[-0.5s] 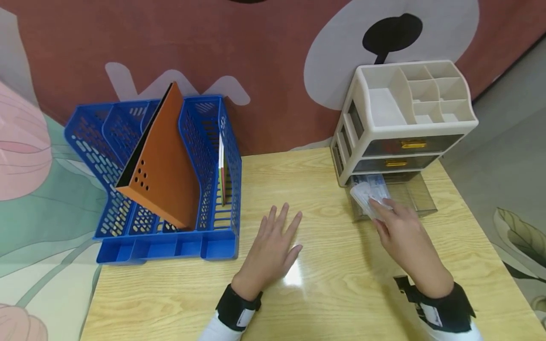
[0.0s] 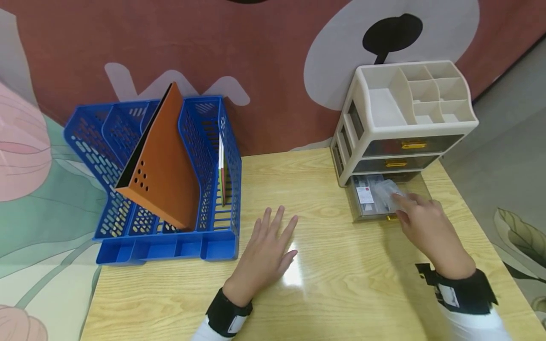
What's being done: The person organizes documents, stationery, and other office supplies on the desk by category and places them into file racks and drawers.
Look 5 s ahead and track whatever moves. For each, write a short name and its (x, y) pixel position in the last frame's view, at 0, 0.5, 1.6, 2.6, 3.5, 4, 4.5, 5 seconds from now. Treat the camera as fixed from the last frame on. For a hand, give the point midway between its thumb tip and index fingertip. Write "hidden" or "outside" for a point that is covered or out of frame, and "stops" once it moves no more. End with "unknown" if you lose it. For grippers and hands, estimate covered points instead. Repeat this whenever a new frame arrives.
small clear plastic case: (389, 195) (397, 187) (394, 189) (398, 189) stops
left hand: (298, 235) (286, 239) (277, 241) (284, 240) unknown
right hand: (398, 204) (403, 190) (394, 185) (409, 199) (442, 209) (421, 221) (405, 214) (405, 207)

